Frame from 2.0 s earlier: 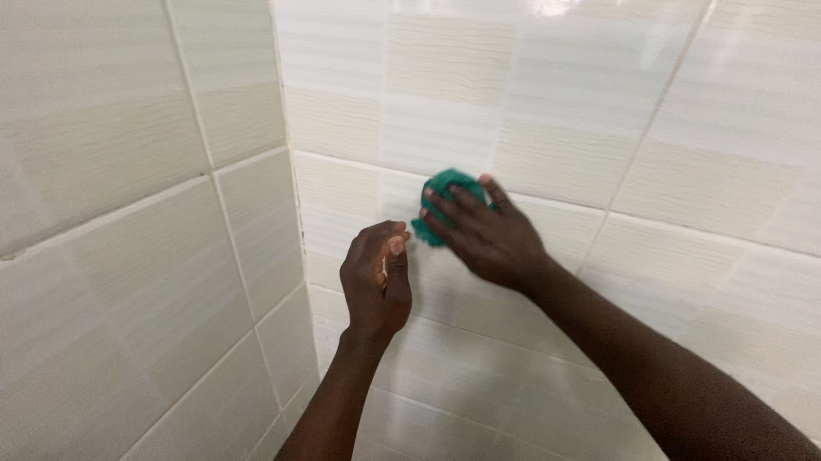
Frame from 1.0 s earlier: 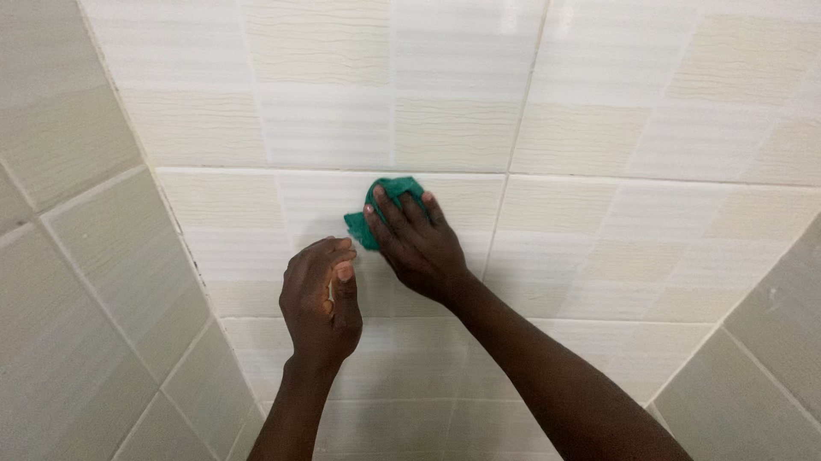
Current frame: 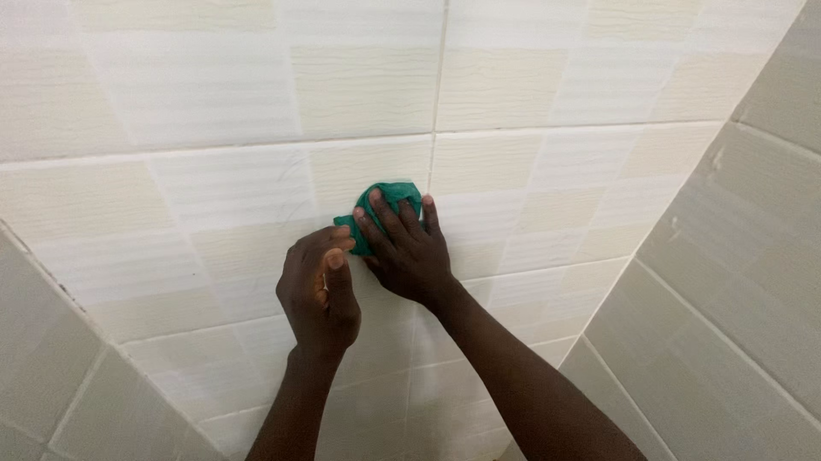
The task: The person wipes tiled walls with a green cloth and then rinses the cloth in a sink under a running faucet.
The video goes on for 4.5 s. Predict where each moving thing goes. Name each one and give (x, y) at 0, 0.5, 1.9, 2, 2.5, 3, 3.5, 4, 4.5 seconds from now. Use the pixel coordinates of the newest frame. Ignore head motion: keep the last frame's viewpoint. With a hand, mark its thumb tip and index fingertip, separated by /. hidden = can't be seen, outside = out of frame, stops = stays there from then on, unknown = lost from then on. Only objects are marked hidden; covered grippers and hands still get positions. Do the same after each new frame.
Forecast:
green cloth: (381, 211) (506, 154) (544, 262) (499, 261) (522, 256) (398, 254) (436, 317) (455, 223) (456, 189)
left hand: (335, 251)/(349, 243) (323, 268)/(335, 255) (389, 307)/(401, 301) (382, 300)/(400, 293) (362, 298)/(419, 295) (284, 333)/(318, 336) (252, 361)/(315, 341) (245, 351)/(311, 334) (292, 251)/(336, 253)
right hand: (361, 249)/(365, 207) (464, 176)/(509, 140) (504, 271)/(550, 251) (464, 278)/(510, 252) (511, 242)/(549, 240) (364, 277)/(406, 237) (437, 294)/(462, 302) (420, 225)/(468, 215) (431, 205)/(465, 178)

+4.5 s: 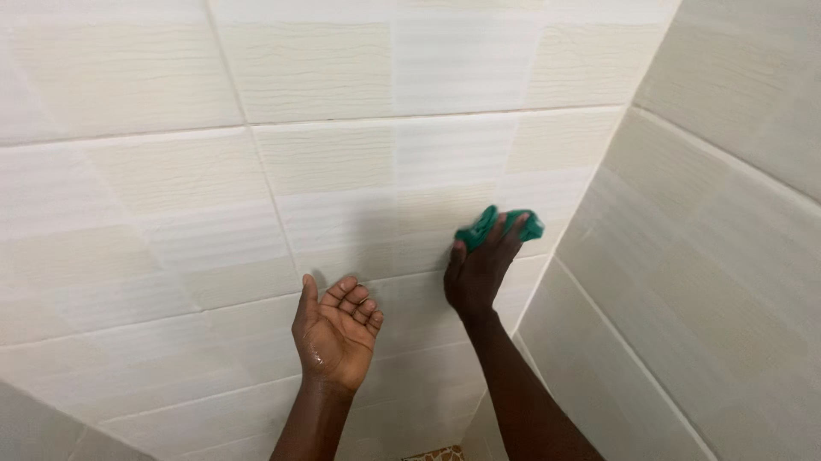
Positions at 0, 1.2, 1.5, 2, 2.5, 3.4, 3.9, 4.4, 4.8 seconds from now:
green cloth: (498, 228) (317, 190) (321, 245) (292, 405) outside outside hidden hidden hidden
left hand: (304, 277)/(351, 285) (228, 248)/(271, 249) (231, 270)/(270, 270) (207, 367)/(244, 364) outside unknown
right hand: (467, 241)/(511, 217) (328, 207)/(309, 185) (330, 250)/(317, 239) (247, 401)/(260, 398) outside outside unknown

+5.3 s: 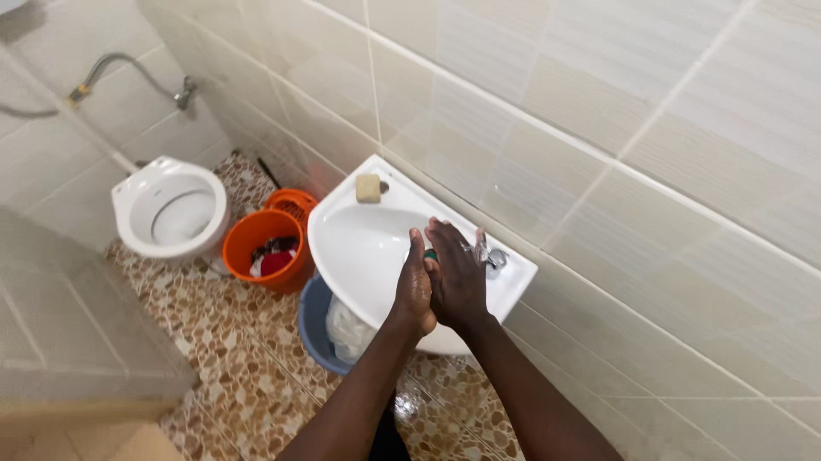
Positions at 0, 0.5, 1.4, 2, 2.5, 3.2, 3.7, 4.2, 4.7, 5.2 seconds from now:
green cloth: (430, 256) (424, 219) (422, 234) (448, 245) (447, 248) (436, 242) (429, 264) (428, 254) (439, 234) (448, 240)
chrome sink faucet knob: (496, 259) (496, 259) (489, 234) (494, 227) (492, 219) (485, 195) stops
left hand: (412, 234)/(447, 237) (419, 198)/(426, 215) (416, 199)/(426, 215) (446, 222)/(452, 229) (454, 223)/(451, 231) (427, 226)/(432, 232) (429, 232)/(432, 240) (419, 213)/(431, 234) (431, 236)/(441, 240) (446, 235)/(450, 241)
right hand: (429, 258)/(431, 229) (431, 206)/(418, 217) (479, 242)/(491, 234) (487, 254)/(482, 253) (484, 262)/(478, 244) (441, 234)/(424, 248) (434, 238)/(430, 245) (436, 224)/(425, 225) (449, 232)/(435, 237) (452, 240)/(432, 242)

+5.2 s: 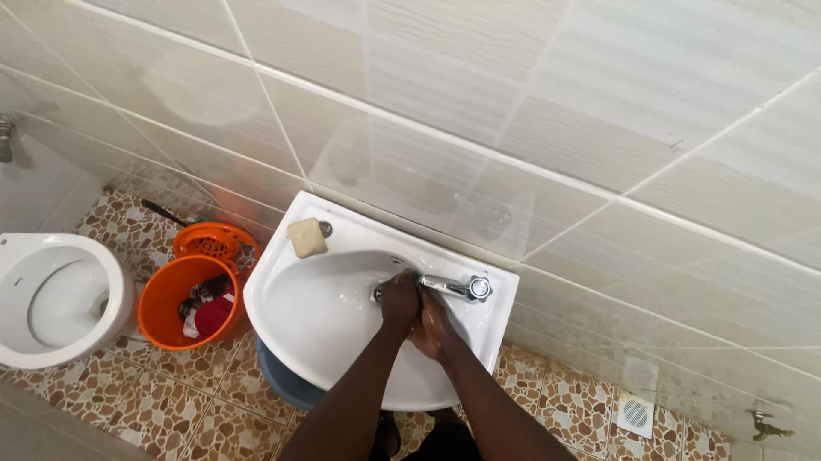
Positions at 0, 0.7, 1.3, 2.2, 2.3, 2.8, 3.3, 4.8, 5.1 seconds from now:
green cloth: (416, 282) (393, 281) (398, 281) (398, 300) (402, 310) (382, 287) (403, 301) (404, 285) (399, 275)
left hand: (412, 275)/(416, 277) (395, 269)/(396, 271) (389, 281)/(385, 278) (385, 291)/(393, 284) (387, 298)/(397, 293) (387, 282)/(382, 273) (358, 268)/(376, 270) (394, 277)/(407, 272) (380, 268)/(381, 267)
right hand: (422, 285)/(399, 290) (415, 310)/(417, 315) (400, 283)/(404, 271) (398, 277)/(383, 284) (399, 277)/(386, 284) (395, 278)/(381, 284) (408, 278)/(402, 282) (405, 264)/(399, 266) (396, 266)/(395, 267)

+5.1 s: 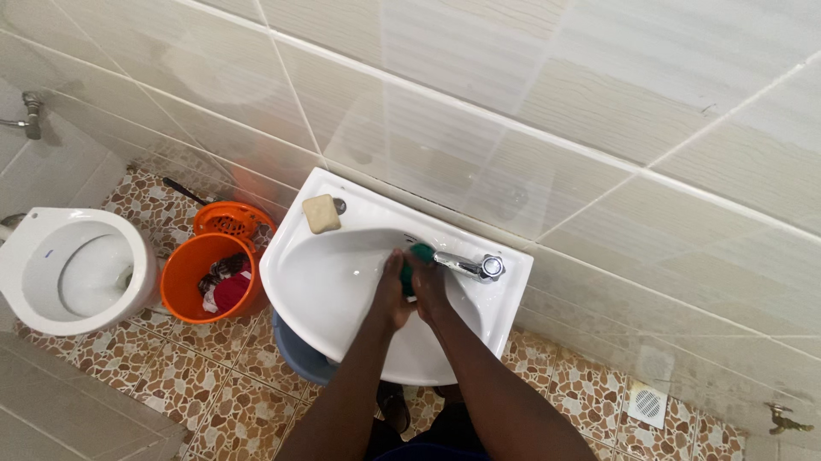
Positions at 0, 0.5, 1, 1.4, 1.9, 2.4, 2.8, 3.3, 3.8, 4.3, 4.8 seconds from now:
green cloth: (414, 265) (420, 264) (424, 265) (416, 268) (409, 266) (408, 286) (494, 325) (680, 456) outside outside outside
left hand: (395, 257)/(396, 257) (400, 244)/(410, 248) (397, 249)/(409, 253) (393, 240)/(408, 257) (413, 248)/(399, 246) (388, 254)/(404, 260) (495, 294)/(486, 298) (684, 423)/(671, 396) outside outside outside
right hand: (412, 256)/(410, 256) (441, 272)/(443, 263) (486, 282)/(485, 259) (465, 270)/(497, 257) (470, 272)/(502, 261) (506, 307)/(518, 299) (519, 325)/(523, 308) outside/(682, 422) outside outside outside

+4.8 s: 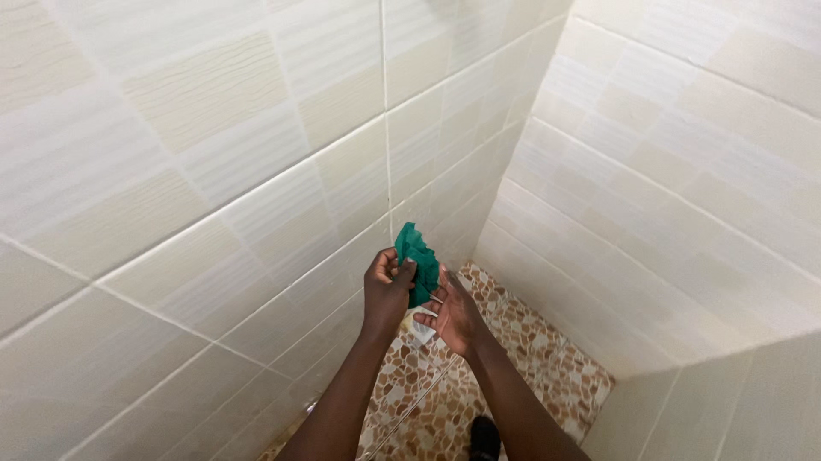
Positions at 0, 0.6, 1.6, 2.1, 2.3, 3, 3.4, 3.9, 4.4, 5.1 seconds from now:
green cloth: (417, 262) (450, 203) (467, 95) (515, 93) (522, 101) (489, 82) outside (520, 44) outside (569, 79)
left hand: (411, 260)/(409, 254) (457, 195)/(445, 193) (448, 95)/(447, 96) (498, 108)/(490, 99) (499, 114)/(489, 105) (480, 92)/(473, 93) (487, 104)/(480, 105) (501, 100)/(494, 102) (527, 85)/(520, 89) (522, 103)/(510, 107)
right hand: (444, 270)/(429, 265) (464, 236)/(458, 223) (462, 133)/(469, 100) (502, 118)/(519, 91) (515, 119)/(524, 98) (472, 116)/(468, 87) (507, 24)/outside (499, 64)/(500, 45) outside (587, 47)/(564, 64)

